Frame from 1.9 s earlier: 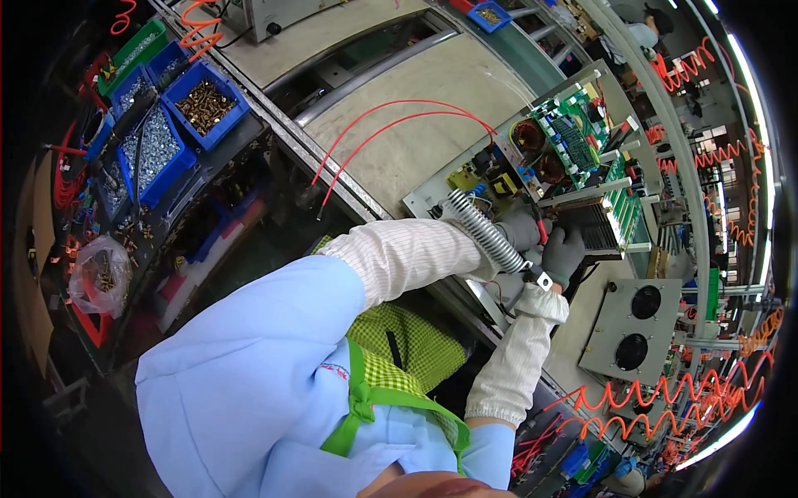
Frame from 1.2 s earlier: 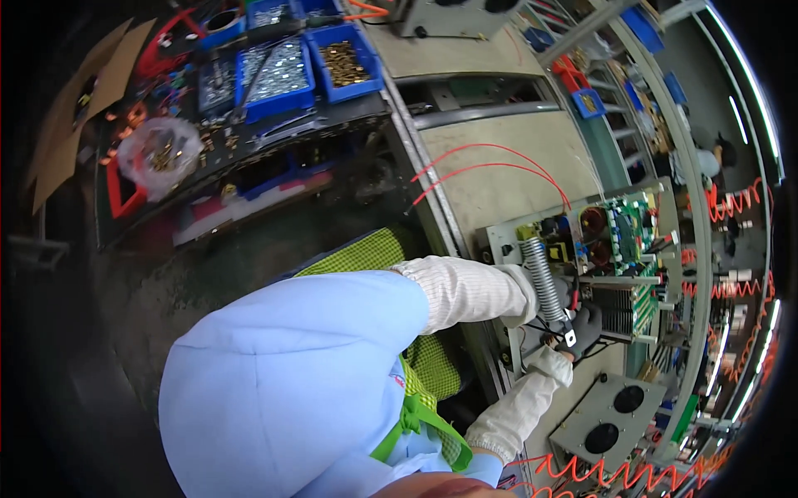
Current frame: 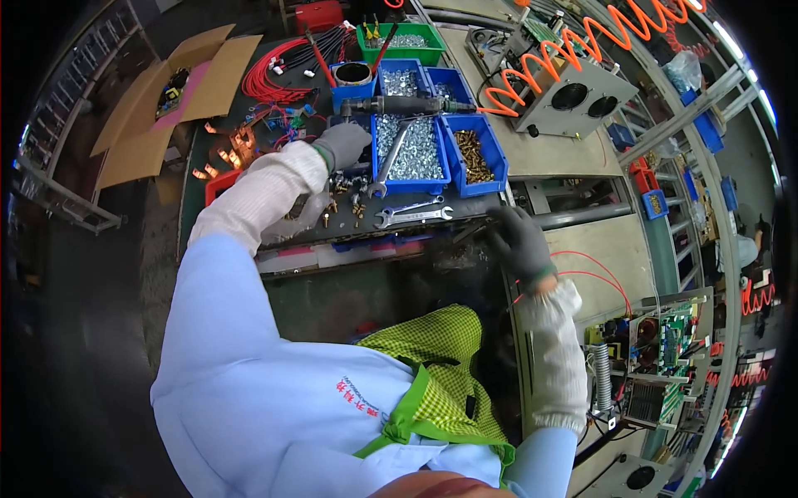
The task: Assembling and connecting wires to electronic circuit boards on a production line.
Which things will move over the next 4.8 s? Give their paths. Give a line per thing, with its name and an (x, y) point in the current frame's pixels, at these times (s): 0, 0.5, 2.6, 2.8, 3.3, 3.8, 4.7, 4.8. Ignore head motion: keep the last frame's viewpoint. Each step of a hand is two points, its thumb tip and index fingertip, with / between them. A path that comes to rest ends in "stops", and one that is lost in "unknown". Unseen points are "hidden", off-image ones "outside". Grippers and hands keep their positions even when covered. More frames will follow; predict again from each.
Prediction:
short red and purple wire with ring terminals: hidden hidden hidden hidden outside (647, 449) (601, 417) (599, 418)
left hand: (358, 148)/(361, 145) (346, 146)/(348, 139) (573, 404)/(584, 408) (507, 492)/outside outside (637, 453)/(638, 442) (605, 422)/(602, 411) (603, 422)/(601, 411)
right hand: (496, 233)/(494, 216) (474, 169)/(476, 164) outside outside outside (602, 434)/(607, 428) (604, 407)/(606, 401) (605, 407)/(606, 401)

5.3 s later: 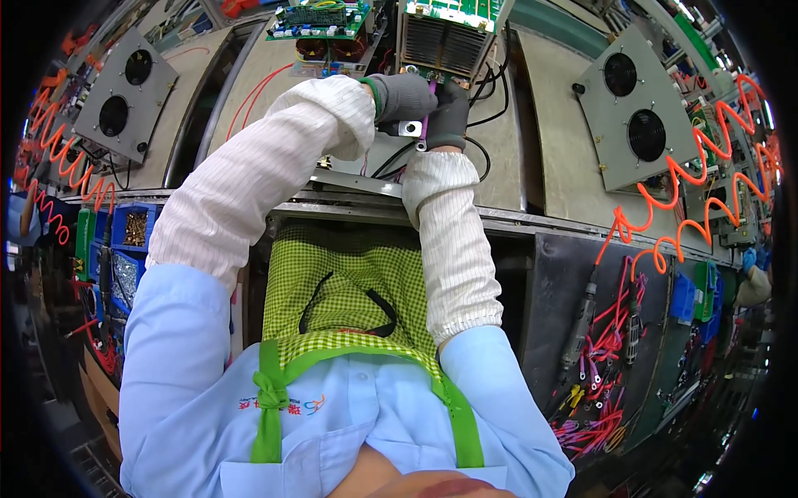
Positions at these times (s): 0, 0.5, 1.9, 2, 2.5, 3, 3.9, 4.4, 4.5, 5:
left hand: (423, 111)/(421, 109) (431, 74)/(427, 62) (428, 78)/(432, 72) (423, 81)/(427, 77) (435, 65)/(428, 62) (433, 74)/(435, 71) (431, 81)/(438, 75) (433, 83)/(432, 79) (432, 82)/(431, 77) (427, 77)/(423, 74)
right hand: (449, 82)/(434, 73) (438, 79)/(428, 79) (442, 81)/(431, 83) (441, 79)/(431, 82) (440, 82)/(429, 82) (439, 81)/(430, 83) (446, 84)/(433, 82) (410, 113)/(410, 105) (409, 135)/(408, 128) (410, 179)/(410, 165)

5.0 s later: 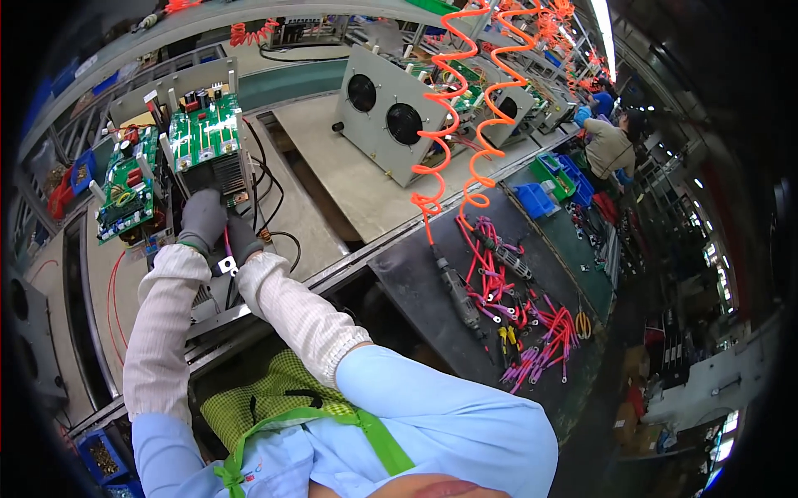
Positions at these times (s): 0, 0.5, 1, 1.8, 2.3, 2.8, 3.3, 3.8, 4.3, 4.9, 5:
short red and purple wire with ring terminals: (228, 244) (225, 240) (227, 242) (228, 245) (229, 247) (227, 247) (228, 247) (236, 244) (220, 265) (193, 302) (193, 302)
left hand: (218, 205)/(215, 203) (218, 204)/(214, 200) (217, 200)/(215, 202) (222, 204)/(220, 203) (223, 205)/(225, 203) (225, 208)/(227, 201) (225, 208)/(228, 198) (238, 202)/(237, 196) (253, 197)/(250, 185) unknown
right hand: (255, 291)/(248, 280) (250, 288)/(246, 276) (223, 243)/(225, 229) (213, 232)/(216, 214) (218, 224)/(216, 212) (227, 208)/(212, 204) (221, 210)/(210, 202) (199, 230)/(192, 219) (233, 232)/(225, 219) (300, 242)/(272, 232) (281, 324)/(231, 322)

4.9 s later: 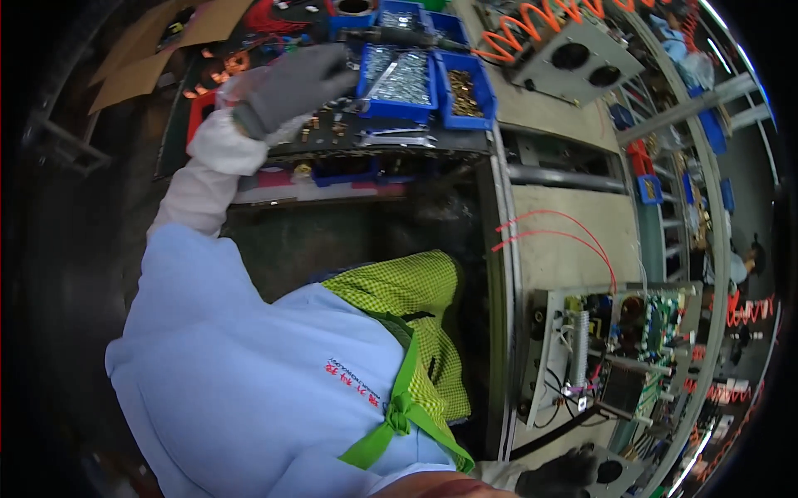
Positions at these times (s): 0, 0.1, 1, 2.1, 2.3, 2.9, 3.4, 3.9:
left hand: (355, 84)/(350, 68) (286, 87)/(283, 76) (265, 101)/(270, 98) (265, 103)/(275, 98) (262, 108)/(270, 100) (358, 80)/(357, 72) (354, 78)/(355, 75) (362, 46)/(362, 45)
right hand: (577, 475)/(588, 455) (565, 480)/(579, 446) (441, 297)/(441, 274) (417, 278)/(416, 268) (404, 255)/(392, 247) (452, 137)/(442, 138) (402, 98)/(411, 83) (422, 81)/(422, 78)

